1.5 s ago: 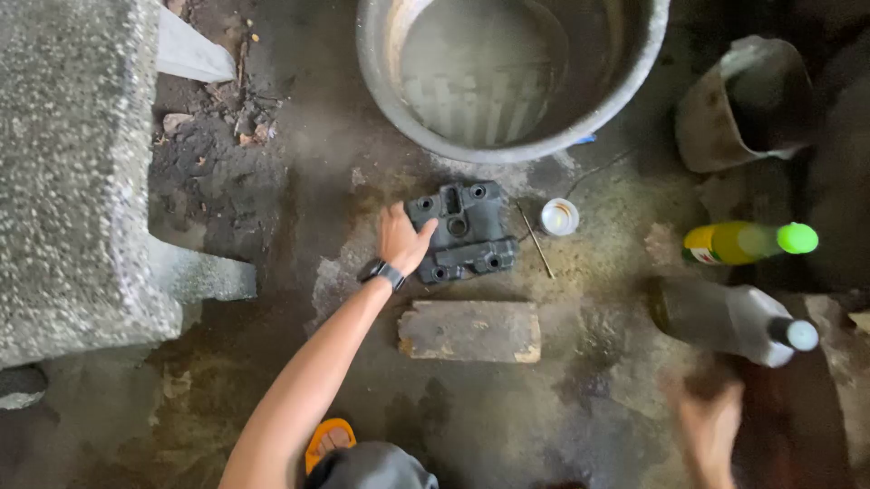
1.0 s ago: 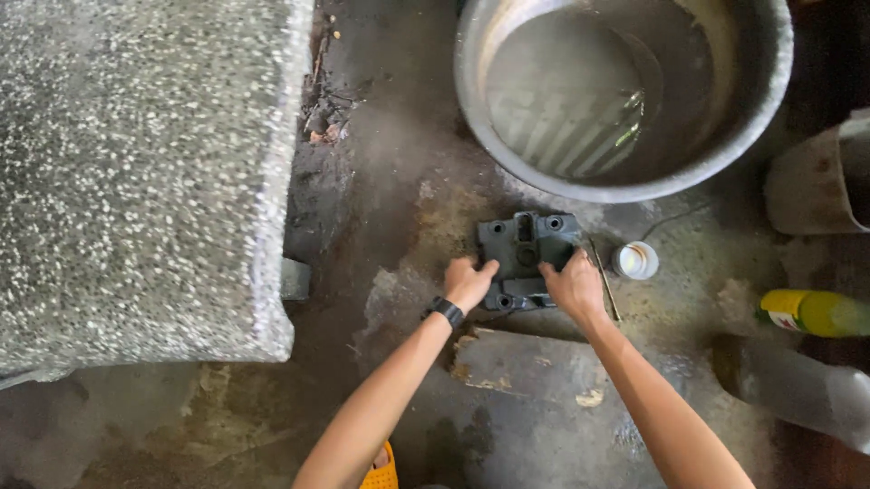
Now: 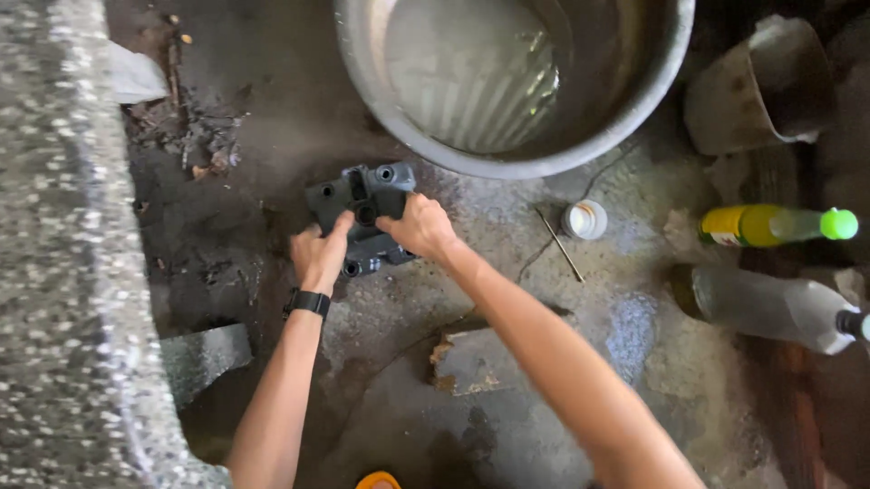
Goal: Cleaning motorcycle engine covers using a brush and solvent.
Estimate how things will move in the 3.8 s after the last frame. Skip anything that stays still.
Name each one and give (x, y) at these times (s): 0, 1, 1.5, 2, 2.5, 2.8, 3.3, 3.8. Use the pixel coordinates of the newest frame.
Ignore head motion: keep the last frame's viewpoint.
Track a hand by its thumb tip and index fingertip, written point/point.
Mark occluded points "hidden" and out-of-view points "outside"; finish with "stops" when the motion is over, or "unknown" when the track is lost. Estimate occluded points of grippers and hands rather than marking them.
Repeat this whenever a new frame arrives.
square dark valve cover: (364, 217) (374, 249) stops
wooden board: (483, 360) (494, 311) (491, 312) (492, 305) (502, 304) stops
large translucent solvent bottle: (768, 306) (768, 306) (750, 303) (748, 353) (757, 344) (761, 339) (788, 341) (808, 348)
left hand: (350, 218)/(326, 231) (473, 352)/(486, 275) (486, 355)/(489, 276) (467, 339)/(475, 271) (473, 338)/(479, 271) stops
right hand: (382, 221)/(410, 211) (591, 303)/(648, 268) (720, 307)/(752, 291) (711, 346)/(719, 304) (716, 322)/(721, 299) (721, 324)/(727, 297) (737, 323)/(746, 303) (751, 322)/(760, 307)

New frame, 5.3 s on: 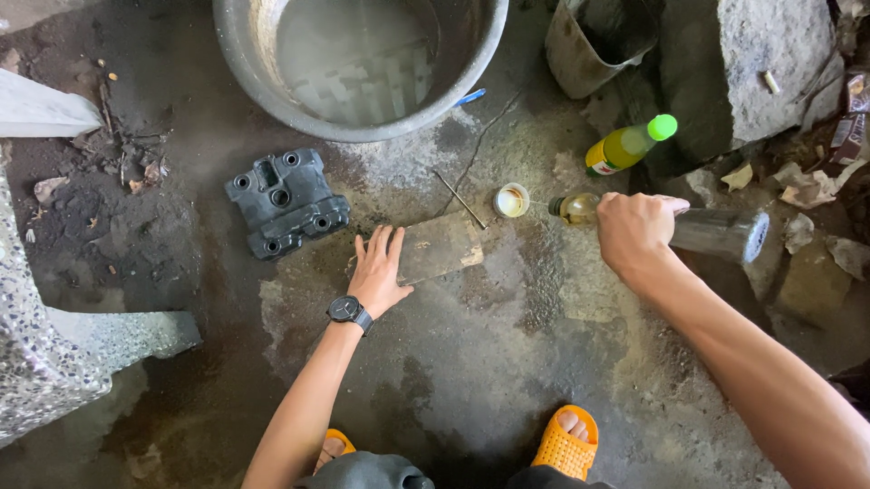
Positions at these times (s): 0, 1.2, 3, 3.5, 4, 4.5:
large translucent solvent bottle: (670, 227) (673, 226) (626, 203) hidden hidden hidden
left hand: (408, 290)/(399, 227) (409, 288)/(399, 227) (406, 243)/(398, 208) (309, 327)/(301, 280) outside outside

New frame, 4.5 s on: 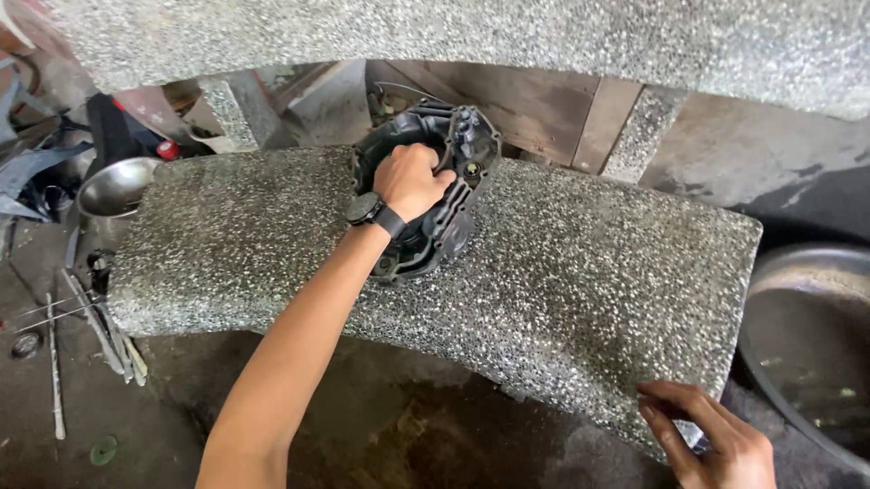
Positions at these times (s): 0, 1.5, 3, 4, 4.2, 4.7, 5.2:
rounded black crankcase cover: (424, 190) outside outside outside outside outside outside
left hand: (453, 176)/(433, 180) outside outside outside outside outside outside
right hand: (647, 411)/(646, 388) outside outside outside outside outside outside

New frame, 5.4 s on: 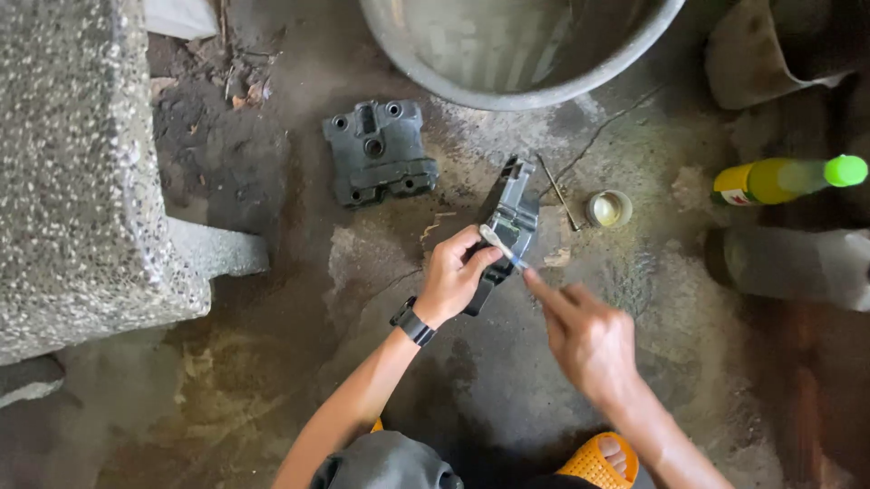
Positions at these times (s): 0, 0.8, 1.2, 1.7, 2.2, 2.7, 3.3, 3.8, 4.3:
rounded black crankcase cover: (504, 232) (495, 233) (489, 235) (490, 233) (488, 235) (488, 236) (487, 239) (495, 239) (504, 236)
blue and white toothbrush: (518, 262) (540, 207) (540, 227) (551, 239) (550, 251) (553, 252) (547, 215) (568, 214) (582, 203)
left hand: (497, 246)/(496, 243) (484, 248)/(487, 248) (481, 246)/(486, 243) (481, 245)/(482, 244) (475, 245)/(481, 242) (477, 245)/(477, 244) (472, 251)/(474, 254) (482, 255)/(476, 264) (493, 255)/(492, 256)
right hand: (550, 295)/(531, 264) (567, 244)/(552, 218) (574, 274)/(551, 244) (583, 280)/(560, 251) (569, 281)/(549, 258) (569, 282)/(552, 257) (572, 250)/(551, 224) (572, 266)/(569, 228) (590, 251)/(589, 216)

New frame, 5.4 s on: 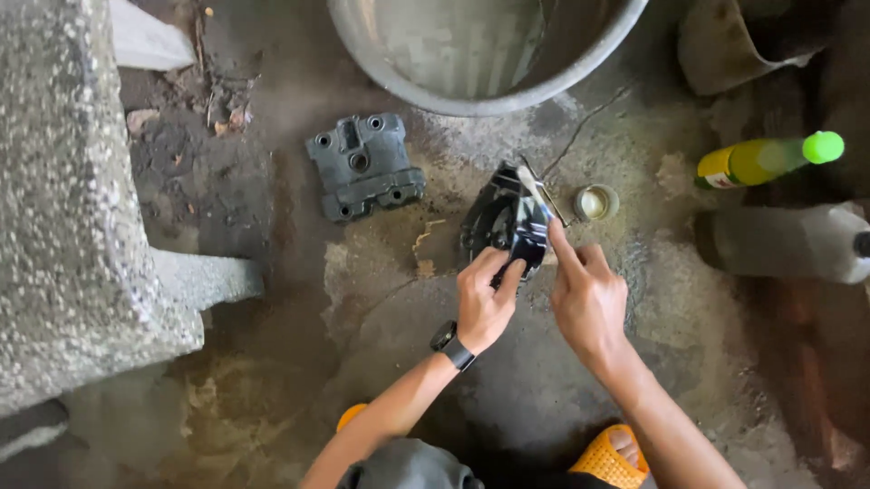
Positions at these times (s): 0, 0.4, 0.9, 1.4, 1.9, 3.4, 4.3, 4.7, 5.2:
rounded black crankcase cover: (506, 225) (505, 235) (473, 240) (472, 239) (471, 237) (476, 227) (464, 238) (462, 233) (468, 240)
blue and white toothbrush: (548, 211) (568, 211) (581, 226) (577, 225) (572, 220) (562, 217) (609, 207) (582, 237) (535, 232)
left hand: (519, 261)/(513, 263) (507, 270)/(506, 267) (449, 229)/(450, 222) (451, 234)/(451, 225) (450, 232)/(451, 220) (458, 218)/(461, 209) (452, 241)/(435, 234) (440, 237)/(430, 231) (457, 238)/(443, 223)
right hand: (563, 264)/(554, 222) (597, 260)/(585, 223) (602, 234)/(611, 221) (603, 228)/(608, 214) (603, 222)/(607, 209) (589, 229)/(597, 217) (631, 223)/(624, 213) (599, 265)/(600, 240) (551, 261)/(549, 241)

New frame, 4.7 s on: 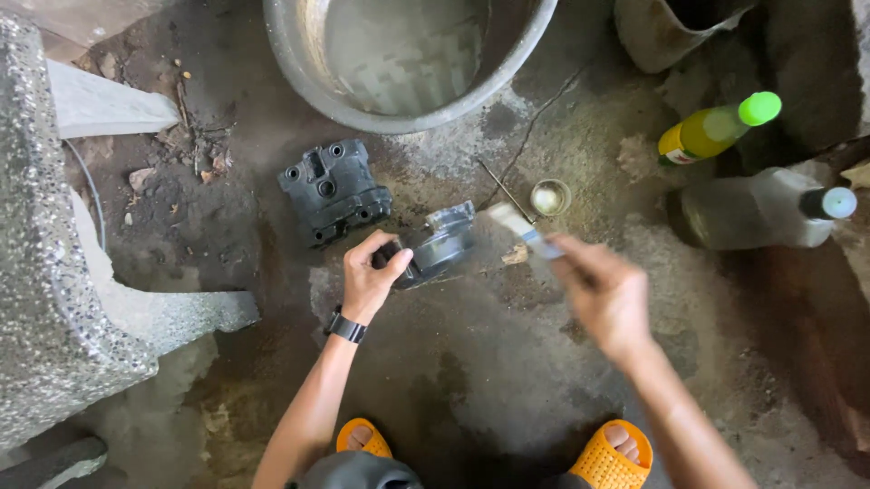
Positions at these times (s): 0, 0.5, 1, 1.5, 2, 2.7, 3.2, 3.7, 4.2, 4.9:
rounded black crankcase cover: (431, 247) (436, 253) (435, 255) (434, 254) (434, 257) (432, 244) (433, 244) (417, 248) (425, 282) (439, 264)
blue and white toothbrush: (534, 239) (491, 239) (471, 243) (477, 241) (484, 237) (490, 240) (470, 237) (543, 224) (487, 296) (488, 256)
left hand: (408, 253)/(400, 249) (422, 252)/(412, 239) (423, 255)/(410, 241) (420, 260)/(410, 245) (421, 260)/(409, 247) (412, 240)/(407, 229) (413, 236)/(410, 226) (410, 221)/(410, 224) (451, 233)/(440, 230) (448, 314)/(436, 224)
right hand: (556, 265)/(551, 240) (511, 265)/(504, 247) (509, 266)/(497, 247) (513, 263)/(503, 241) (510, 265)/(503, 238) (516, 254)/(507, 233) (501, 237)/(490, 232) (552, 246)/(552, 228) (499, 329)/(495, 305) (505, 296)/(496, 262)

